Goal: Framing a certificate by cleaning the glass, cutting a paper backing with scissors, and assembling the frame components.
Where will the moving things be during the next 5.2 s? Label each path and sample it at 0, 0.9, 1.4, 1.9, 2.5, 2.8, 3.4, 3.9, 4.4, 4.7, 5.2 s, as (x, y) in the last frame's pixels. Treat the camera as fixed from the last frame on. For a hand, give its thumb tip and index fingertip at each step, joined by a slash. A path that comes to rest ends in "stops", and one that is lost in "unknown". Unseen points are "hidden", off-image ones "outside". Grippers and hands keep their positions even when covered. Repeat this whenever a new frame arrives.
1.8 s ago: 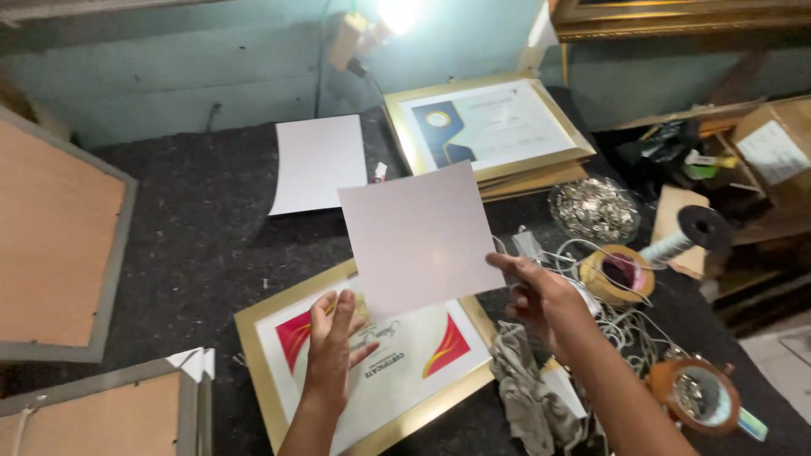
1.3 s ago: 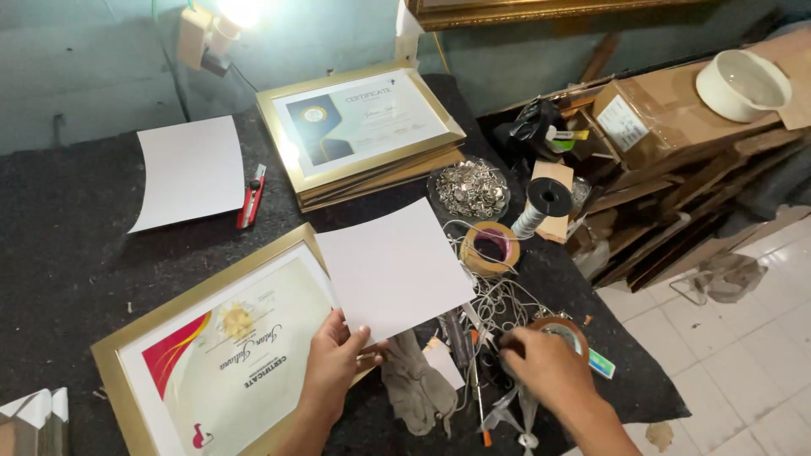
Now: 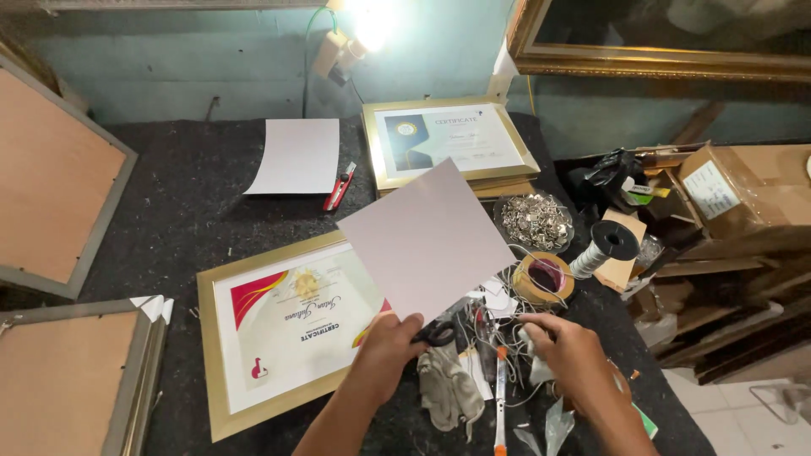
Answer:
white paper sheet: (427, 243) (366, 248) (347, 236) (417, 241) (465, 258) (463, 257) (458, 260) (452, 275) (420, 252) (433, 252) (482, 280)
black-handled scissors: (451, 327) (454, 332) (485, 334) (470, 365) (453, 354) (451, 348) (450, 354) (450, 356) (446, 362) (464, 375) (472, 325)
left hand: (428, 337)/(418, 338) (370, 311)/(365, 321) (356, 301)/(360, 300) (396, 297)/(387, 320) (419, 311)/(416, 327) (419, 309)/(411, 329) (416, 311)/(411, 329) (429, 301)/(431, 308) (404, 279)/(374, 281) (410, 286)/(409, 285) (453, 303)/(456, 313)
right hand: (530, 327)/(520, 323) (438, 363)/(437, 338) (483, 367)/(469, 339) (447, 392)/(448, 377) (439, 370)/(431, 361) (437, 363)/(428, 357) (431, 377)/(433, 367) (432, 373)/(430, 366) (436, 377)/(424, 373) (465, 387)/(454, 404) (470, 330)/(460, 341)

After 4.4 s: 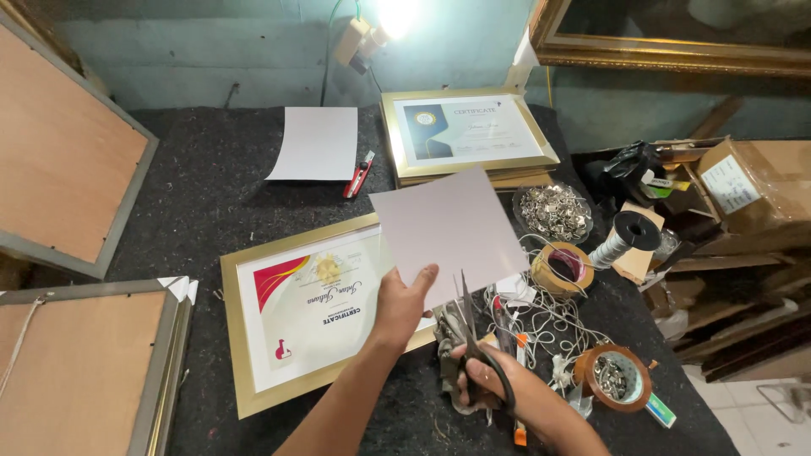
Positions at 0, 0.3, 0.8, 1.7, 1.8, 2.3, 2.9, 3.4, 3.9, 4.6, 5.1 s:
white paper sheet: (449, 237) (462, 237) (511, 265) (490, 282) (491, 283) (502, 300) (510, 323) stops
black-handled scissors: (474, 345) (493, 357) (501, 308) (487, 308) (488, 310) (496, 299) (495, 321) (456, 327) (452, 325) (456, 317) (461, 311)
white paper strip: hidden hidden hidden hidden hidden hidden (413, 295) (382, 274) (408, 268) (412, 262) (424, 269)
left hand: (434, 263)/(400, 266) (441, 269)/(437, 269) (483, 287)/(484, 297) (455, 258)/(461, 278) (454, 259)/(460, 275) (472, 271)/(455, 289) (402, 287)/(419, 286) (404, 278)/(421, 298) (432, 275)/(447, 301) (438, 268)/(445, 290) (427, 277)/(436, 298)
right hand: (467, 358)/(451, 356) (496, 367)/(483, 385) (500, 312)/(488, 325) (483, 310)/(475, 328) (480, 312)/(480, 329) (486, 299)/(479, 307) (471, 338)/(471, 323) (435, 349)/(429, 331) (428, 347)/(429, 329) (433, 332)/(435, 328) (440, 321)/(439, 324)

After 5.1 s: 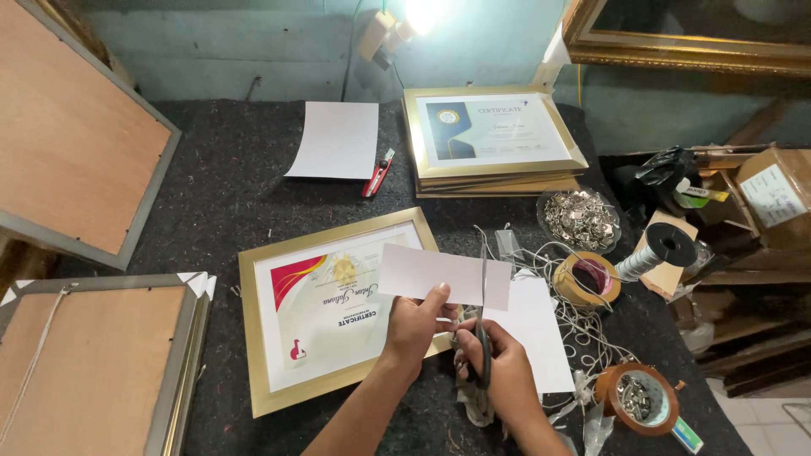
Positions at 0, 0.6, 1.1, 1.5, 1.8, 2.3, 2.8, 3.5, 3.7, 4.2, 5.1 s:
black-handled scissors: (482, 323) (477, 330) (482, 336) (489, 336) (493, 337) (507, 335) (489, 345) (482, 342) (483, 342) (510, 340) (486, 362)
white paper strip: (444, 277) (416, 271) (454, 275) (467, 279) (470, 279) (486, 291) (458, 276) (472, 286) (473, 286) (492, 299) (465, 275)
left hand: (447, 286)/(455, 308) (433, 277)/(445, 295) (471, 287)/(472, 315) (484, 293)/(484, 315) (487, 293)/(485, 312) (476, 299)/(476, 318) (461, 289)/(459, 289) (477, 299)/(466, 307) (472, 292)/(466, 303) (495, 312)/(493, 316) (462, 289)/(461, 277)
right hand: (459, 333)/(457, 335) (461, 340)/(451, 334) (462, 353)/(457, 343) (470, 350)/(468, 348) (468, 351)/(472, 356) (489, 344)/(484, 351) (473, 358)/(466, 351) (460, 358)/(460, 358) (459, 359)/(463, 363) (490, 349)/(488, 355) (467, 381)/(464, 363)

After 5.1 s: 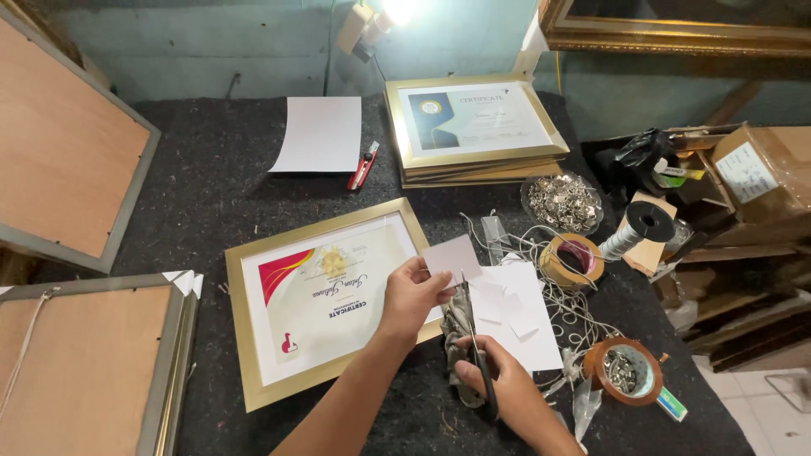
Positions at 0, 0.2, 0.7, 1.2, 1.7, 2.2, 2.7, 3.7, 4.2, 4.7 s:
black-handled scissors: (475, 345) (479, 333) (484, 331) (550, 340) hidden hidden hidden hidden hidden hidden
gold-framed certificate with red corners: (333, 300) (333, 300) (333, 300) (333, 300) (333, 300) (333, 300) (336, 295) (313, 243) (297, 232) (297, 240)
white paper strip: (451, 261) (471, 281) (478, 284) (493, 295) (502, 296) hidden hidden hidden hidden hidden
left hand: (449, 274)/(448, 263) (467, 290)/(471, 278) (476, 293)/(475, 287) (482, 290)/(488, 288) (483, 289)/(482, 280) (324, 349)/(322, 336) (253, 340)/(227, 344) (340, 228)/(332, 162) (411, 199)/(421, 185) (465, 196)/(447, 193)
right hand: (457, 363)/(454, 347) (463, 350)/(460, 338) (463, 349)/(464, 351) (513, 340)/(537, 329) (571, 318)/(570, 314) (494, 275)/(481, 271) (396, 260)/(420, 242) (444, 242)/(436, 237) (492, 322)/(503, 288) (499, 314)/(506, 284)

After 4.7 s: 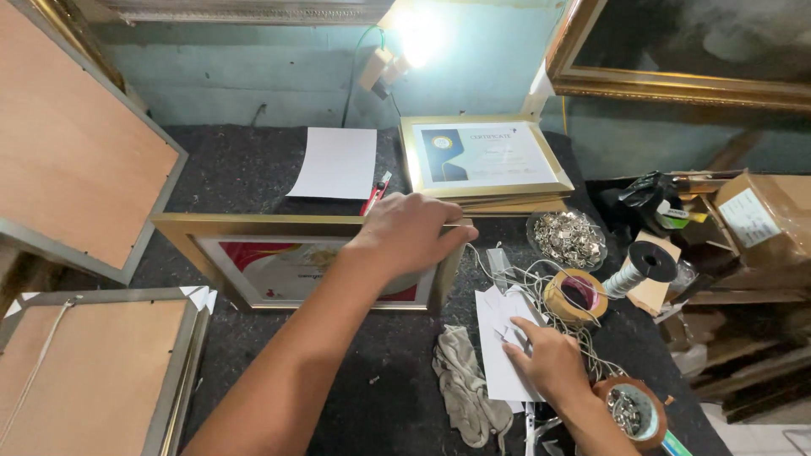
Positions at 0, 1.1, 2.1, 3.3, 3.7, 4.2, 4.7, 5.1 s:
gold-framed certificate with red corners: (314, 265) (322, 266) (322, 255) (320, 256) (312, 254) (308, 267) (308, 309) (305, 341)
metal stapler with orange tip: (530, 426) hidden hidden (534, 436) (537, 415) (577, 372) (506, 332) (511, 344)
small white paper piece: (513, 336) (463, 233) (460, 219) (459, 209) (458, 208) (464, 235) (463, 299) (471, 338)
left hand: (475, 231)/(458, 228) (443, 254)/(453, 218) (464, 231)/(444, 216) (461, 215)/(446, 211) (459, 216)/(443, 207) (458, 245)/(460, 227) (465, 313)/(465, 291) (471, 356)/(472, 342)
right hand: (504, 348)/(512, 318) (465, 245)/(476, 231) (439, 265)/(478, 220) (530, 419)/(523, 397) (527, 398)/(541, 361) (558, 336)/(554, 333) (467, 307)/(491, 296) (471, 342)/(490, 319)

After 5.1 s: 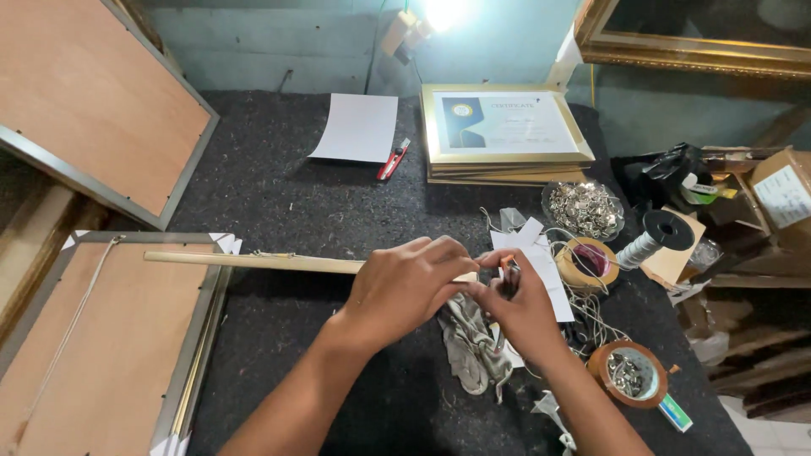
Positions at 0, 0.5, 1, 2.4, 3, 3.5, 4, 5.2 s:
gold-framed certificate with red corners: (310, 266) (310, 297) (308, 304) (303, 256) (329, 218) (335, 205) (344, 205) (316, 222)
metal stapler with orange tip: (507, 291) (522, 350) (477, 347) (504, 339) (515, 252) (510, 227) (506, 233) (500, 242)
small white paper piece: (465, 277) (452, 342) (448, 357) (443, 276) (463, 219) (467, 203) (472, 196) (468, 224)
left hand: (463, 290)/(465, 278) (451, 337)/(451, 330) (436, 354)/(444, 342) (448, 299)/(441, 272) (460, 220)/(454, 210) (464, 198)/(462, 191) (474, 190)/(472, 181) (456, 224)/(449, 219)
right hand: (468, 286)/(488, 267) (505, 307)/(511, 320) (461, 356)/(449, 310) (504, 272)/(498, 288) (488, 234)/(484, 210) (478, 197)/(478, 197) (490, 189)/(490, 194) (462, 239)/(464, 226)

